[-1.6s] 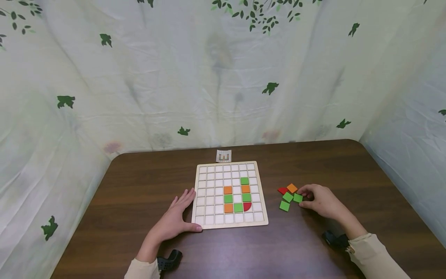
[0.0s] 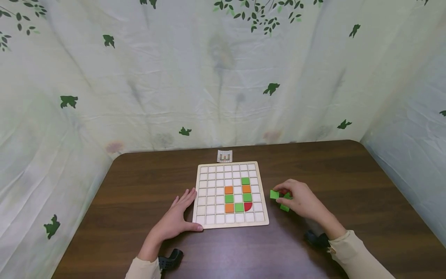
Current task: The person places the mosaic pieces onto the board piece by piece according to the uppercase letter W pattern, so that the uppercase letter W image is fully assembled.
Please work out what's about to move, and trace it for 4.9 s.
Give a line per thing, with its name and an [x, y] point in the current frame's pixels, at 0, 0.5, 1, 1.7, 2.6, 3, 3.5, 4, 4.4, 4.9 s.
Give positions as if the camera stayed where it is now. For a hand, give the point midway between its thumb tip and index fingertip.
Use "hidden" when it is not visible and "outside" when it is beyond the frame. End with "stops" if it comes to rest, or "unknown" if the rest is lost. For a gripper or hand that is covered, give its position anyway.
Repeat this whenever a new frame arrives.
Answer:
green square tile: [275, 195] [258, 198] [243, 198] [228, 204] [220, 207] stops
right hand: [268, 196] [252, 199] [237, 200] [221, 204] [215, 207] [214, 208] [217, 203] [240, 194] [259, 190] [273, 190]

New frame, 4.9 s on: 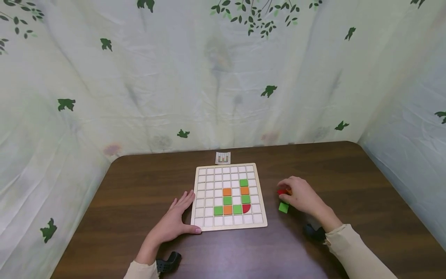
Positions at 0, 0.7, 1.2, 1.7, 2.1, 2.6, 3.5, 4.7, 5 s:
red quarter-circle tile: [282, 191] [278, 190] [276, 191] [275, 191] [268, 190] [247, 196] [213, 209] [208, 211] [208, 210]
right hand: [271, 191] [271, 191] [269, 191] [267, 192] [261, 192] [241, 198] [208, 210] [201, 212] [200, 211]

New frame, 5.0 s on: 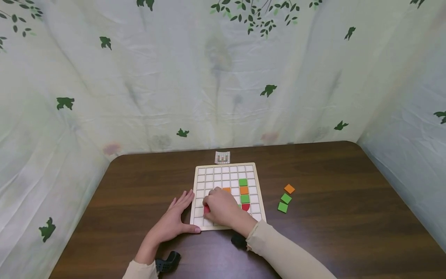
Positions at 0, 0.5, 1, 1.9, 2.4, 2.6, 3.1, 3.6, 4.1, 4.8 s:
right hand: [199, 210] [199, 207] [200, 209] [215, 200] [247, 192] [259, 194] [276, 198] [280, 198] stops

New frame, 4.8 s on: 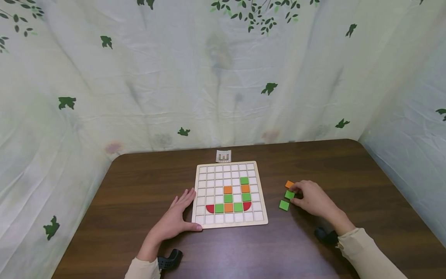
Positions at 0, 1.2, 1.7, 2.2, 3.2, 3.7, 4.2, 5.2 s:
green square tile: [290, 195] [262, 186] [244, 189] [228, 194] [211, 200] stops
right hand: [283, 196] [255, 188] [238, 191] [221, 195] [204, 199] [203, 199] [204, 196] [250, 183]

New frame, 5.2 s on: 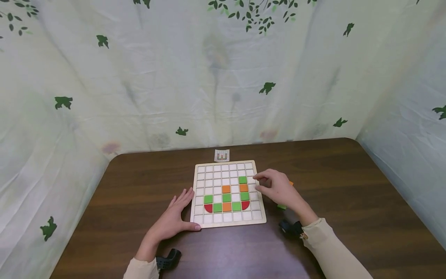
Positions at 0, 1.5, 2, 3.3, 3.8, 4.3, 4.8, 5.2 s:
orange square tile: [291, 184] [287, 184] [288, 184] [277, 177] [263, 179] [246, 181] [231, 183] [222, 183]
right hand: [248, 183] [281, 180] [281, 184] [272, 179] [258, 182] [241, 184] [225, 185] [217, 185]

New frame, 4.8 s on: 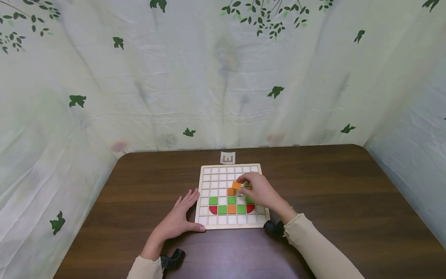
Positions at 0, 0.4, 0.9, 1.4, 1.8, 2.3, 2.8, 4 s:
orange square tile: [237, 185] [228, 185] [220, 188] [216, 191] stops
right hand: [231, 186] [222, 186] [213, 189] [210, 191] [208, 191] [208, 190] [227, 185] [276, 199]

